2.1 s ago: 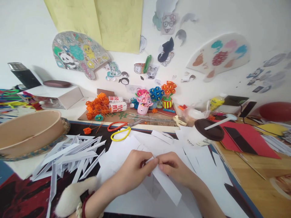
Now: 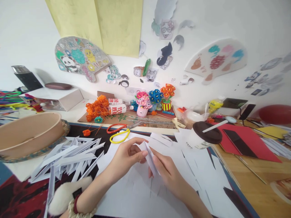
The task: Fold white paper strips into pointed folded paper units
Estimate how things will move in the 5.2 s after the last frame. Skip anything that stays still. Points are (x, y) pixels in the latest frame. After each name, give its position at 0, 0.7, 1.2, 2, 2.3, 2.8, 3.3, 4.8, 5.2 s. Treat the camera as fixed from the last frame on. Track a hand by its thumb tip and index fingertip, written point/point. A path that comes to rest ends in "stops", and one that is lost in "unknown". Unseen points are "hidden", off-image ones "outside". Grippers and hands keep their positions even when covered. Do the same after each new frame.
white paper strip: (150, 158) (152, 167) (151, 169) (154, 170) (153, 169) (154, 169) (156, 171) (156, 171) (157, 175)
left hand: (149, 151)/(147, 144) (147, 151)/(146, 152) (147, 150)/(146, 152) (148, 157)/(153, 153) (152, 152)/(152, 157) (152, 152)/(150, 157) (153, 154)/(151, 157) (153, 155)/(152, 159) (153, 155)/(151, 160)
right hand: (153, 156)/(142, 150) (152, 153)/(153, 162) (153, 153)/(154, 165) (154, 153)/(165, 164) (153, 155)/(155, 162) (152, 158)/(156, 166) (153, 159)/(152, 163) (154, 156)/(165, 167) (152, 161)/(169, 168)

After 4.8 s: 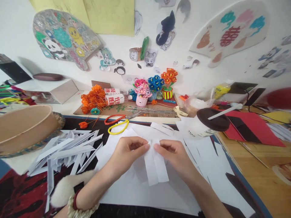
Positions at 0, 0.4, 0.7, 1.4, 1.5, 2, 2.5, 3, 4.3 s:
white paper strip: (156, 162) (157, 166) (159, 167) (160, 166) (160, 166) (157, 162) (159, 163) (160, 163) (158, 129)
left hand: (152, 146)/(151, 150) (152, 145)/(151, 150) (152, 145)/(151, 150) (152, 144)/(150, 150) (153, 146)/(151, 151) (150, 144)/(150, 149) (147, 141)/(149, 150) (148, 143)/(145, 155) (144, 135)/(141, 140)
right hand: (154, 146)/(166, 157) (152, 151)/(170, 158) (151, 153)/(168, 160) (152, 151)/(166, 160) (152, 151)/(169, 158) (151, 153)/(155, 157) (151, 151)/(157, 159) (152, 151)/(169, 158) (172, 141)/(154, 139)

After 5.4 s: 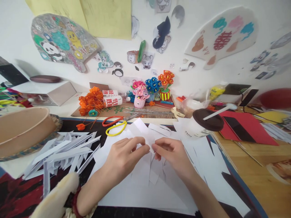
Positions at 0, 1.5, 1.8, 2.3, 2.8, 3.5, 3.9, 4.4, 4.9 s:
white paper strip: (142, 133) (150, 135) (153, 135) (156, 136) (157, 132) (157, 135) (155, 134) stops
left hand: (143, 148)/(148, 151) (154, 151)/(149, 153) (154, 149)/(152, 155) (153, 150)/(154, 151) (150, 147)/(152, 154) (148, 147)/(150, 158) (151, 148)/(151, 155) (151, 148)/(151, 158) (150, 147)/(148, 156)
right hand: (152, 146)/(154, 149) (148, 154)/(148, 156) (148, 151)/(146, 152) (151, 151)/(151, 155) (151, 150)/(149, 154) (149, 153)/(148, 155) (150, 152)/(149, 153) (150, 152)/(150, 154) (148, 155)/(145, 156)

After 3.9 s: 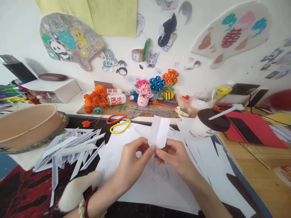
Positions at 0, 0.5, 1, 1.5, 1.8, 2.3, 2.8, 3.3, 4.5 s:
white paper strip: (159, 133) (158, 133) (157, 133) (155, 132) (156, 132) (157, 132) (159, 134) (154, 138) (155, 159)
left hand: (155, 146)/(155, 153) (155, 146)/(155, 155) (154, 145)/(152, 154) (153, 144)/(151, 153) (155, 145)/(153, 154) (155, 143)/(153, 152) (151, 141)/(150, 153) (148, 139)/(147, 146) (147, 147)/(155, 146)
right hand: (154, 150)/(153, 151) (154, 150)/(154, 152) (152, 153)/(149, 153) (152, 155)/(150, 154) (151, 153)/(148, 151) (152, 150)/(149, 151) (154, 150)/(152, 154) (151, 153)/(149, 156) (157, 142)/(163, 155)

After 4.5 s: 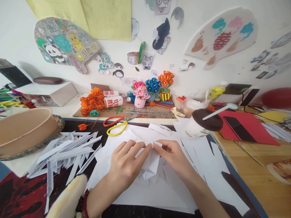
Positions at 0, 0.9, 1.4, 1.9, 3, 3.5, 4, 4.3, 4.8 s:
white paper strip: (151, 161) (149, 160) (150, 160) (152, 164) (151, 162) (150, 162) (154, 163) (153, 166) (154, 169)
left hand: (143, 149)/(151, 147) (147, 143)/(146, 149) (150, 145)/(149, 154) (151, 147)/(148, 154) (149, 146)/(146, 151) (148, 146)/(144, 153) (150, 145)/(148, 149) (151, 147)/(148, 152) (149, 143)/(146, 154)
right hand: (152, 143)/(159, 156) (150, 149)/(152, 156) (150, 151)/(164, 160) (150, 151)/(152, 158) (149, 152)/(165, 159) (147, 152)/(155, 159) (149, 153)/(161, 161) (149, 156)/(162, 161) (148, 157)/(157, 162)

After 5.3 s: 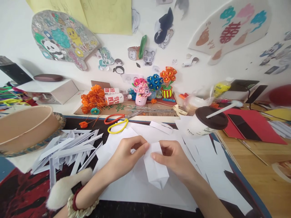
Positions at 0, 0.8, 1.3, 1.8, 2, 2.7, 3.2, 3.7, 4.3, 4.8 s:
white paper strip: (156, 165) (155, 163) (157, 162) (153, 166) (152, 167) (155, 166) (156, 157) (156, 132) (154, 134) (152, 133)
left hand: (151, 145)/(148, 154) (149, 148)/(145, 160) (149, 145)/(146, 154) (151, 146)/(148, 151) (151, 146)/(148, 151) (149, 147)/(143, 158) (151, 144)/(148, 147) (151, 141)/(143, 147) (143, 150)/(153, 150) (149, 146)/(146, 145)
right hand: (150, 155)/(162, 159) (149, 153)/(151, 153) (151, 152)/(154, 153) (149, 155)/(163, 160) (149, 155)/(165, 159) (152, 152)/(162, 159) (152, 150)/(157, 154) (152, 142)/(151, 147) (158, 141)/(163, 152) (156, 142)/(156, 151)

